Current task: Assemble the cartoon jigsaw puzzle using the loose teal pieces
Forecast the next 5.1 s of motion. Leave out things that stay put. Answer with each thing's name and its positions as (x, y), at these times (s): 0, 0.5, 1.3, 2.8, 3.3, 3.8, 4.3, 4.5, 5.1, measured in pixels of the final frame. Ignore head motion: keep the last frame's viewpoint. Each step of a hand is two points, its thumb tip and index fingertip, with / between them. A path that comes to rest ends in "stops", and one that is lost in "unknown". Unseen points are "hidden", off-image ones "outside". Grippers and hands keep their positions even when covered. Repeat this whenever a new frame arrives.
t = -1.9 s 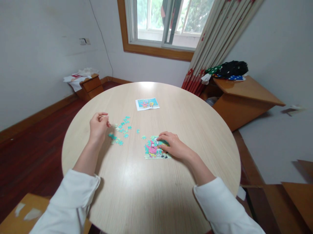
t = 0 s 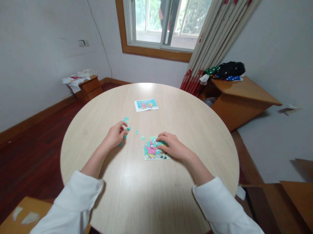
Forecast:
teal puzzle piece: (128, 129) (143, 136) (150, 135) (149, 138) stops
left hand: (126, 131)/(128, 130) (142, 132)/(144, 133) (150, 135)/(150, 136) (142, 139)/(143, 138) (143, 139)/(144, 138) stops
right hand: (158, 146)/(155, 143) (158, 146)/(155, 143) (153, 136)/(150, 134) (150, 138)/(148, 139) (152, 135)/(150, 135) (153, 135)/(150, 135) (152, 137)/(149, 137) (152, 138)/(148, 140) (152, 138)/(147, 140)

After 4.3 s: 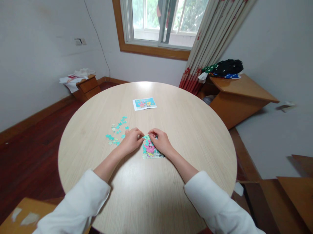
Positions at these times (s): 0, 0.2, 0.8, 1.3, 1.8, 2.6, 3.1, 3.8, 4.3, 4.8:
partly assembled cartoon jigsaw puzzle: (155, 148) (155, 148) (155, 148) (155, 148) (155, 148) (155, 148) (155, 147) (158, 141) stops
left hand: (143, 138)/(144, 139) (143, 138)/(144, 139) (143, 138)/(144, 139) (138, 136)/(143, 137) (137, 137)/(144, 138) (137, 136)/(142, 138) (131, 131)/(134, 131) (119, 126)/(122, 125) (120, 128)/(121, 126) (122, 126)/(122, 126)
right hand: (151, 136)/(147, 136) (150, 137)/(146, 139) (150, 137)/(145, 139) (151, 137)/(146, 138) (152, 135)/(147, 135) (154, 132)/(150, 131) (154, 139)/(152, 131) (155, 140)/(157, 124) (158, 134)/(159, 122) (159, 133)/(158, 127)

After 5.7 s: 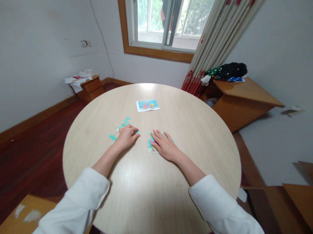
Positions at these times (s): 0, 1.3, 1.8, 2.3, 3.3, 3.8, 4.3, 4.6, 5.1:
teal puzzle piece: (139, 133) (144, 134) (145, 134) (145, 134) (147, 133) hidden hidden hidden hidden
left hand: (138, 134)/(139, 132) (143, 135)/(144, 134) (144, 134)/(144, 134) (144, 134)/(145, 134) (145, 136)/(149, 136) (154, 145)/(150, 136) (156, 147)/(151, 136) (157, 148)/(153, 136) (147, 138)/(147, 134)
right hand: (152, 143)/(149, 134) (150, 144)/(148, 135) (150, 144)/(148, 135) (150, 144)/(148, 135) (158, 132)/(156, 124) (157, 144)/(158, 134) (156, 144)/(157, 134) (157, 143)/(158, 133) (166, 137)/(165, 129)

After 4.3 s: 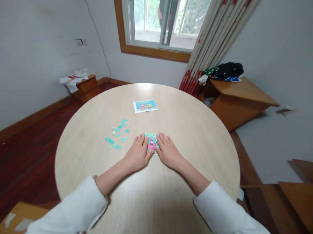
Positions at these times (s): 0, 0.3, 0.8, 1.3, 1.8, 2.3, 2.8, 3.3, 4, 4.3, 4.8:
left hand: (154, 150)/(149, 138) (155, 151)/(151, 138) (144, 141)/(144, 136) (139, 142)/(141, 141) (139, 143)/(142, 141) (138, 139)/(140, 139) (103, 121)/(101, 126) (101, 123)/(102, 125) (108, 131)/(108, 126) (111, 132)/(113, 129) (106, 131)/(110, 127)
right hand: (154, 146)/(155, 136) (155, 146)/(156, 135) (164, 140)/(163, 130) (163, 145)/(162, 134) (160, 144)/(158, 135) (164, 139)/(163, 128) (175, 134)/(176, 129) (173, 135)/(175, 129) (172, 135)/(174, 132) stops

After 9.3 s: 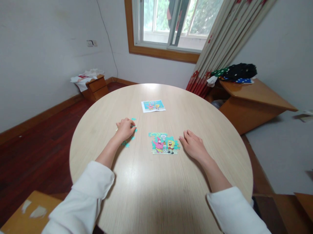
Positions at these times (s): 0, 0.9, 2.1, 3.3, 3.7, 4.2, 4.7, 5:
teal puzzle piece: (134, 125) (140, 128) (146, 144) (145, 147) stops
left hand: (135, 127)/(135, 127) (141, 129)/(141, 128) (144, 146)/(148, 145) (118, 125)/(118, 127) (132, 136)/(132, 135) (134, 139)/(133, 137) (132, 138)/(132, 139) (133, 139)/(132, 136)

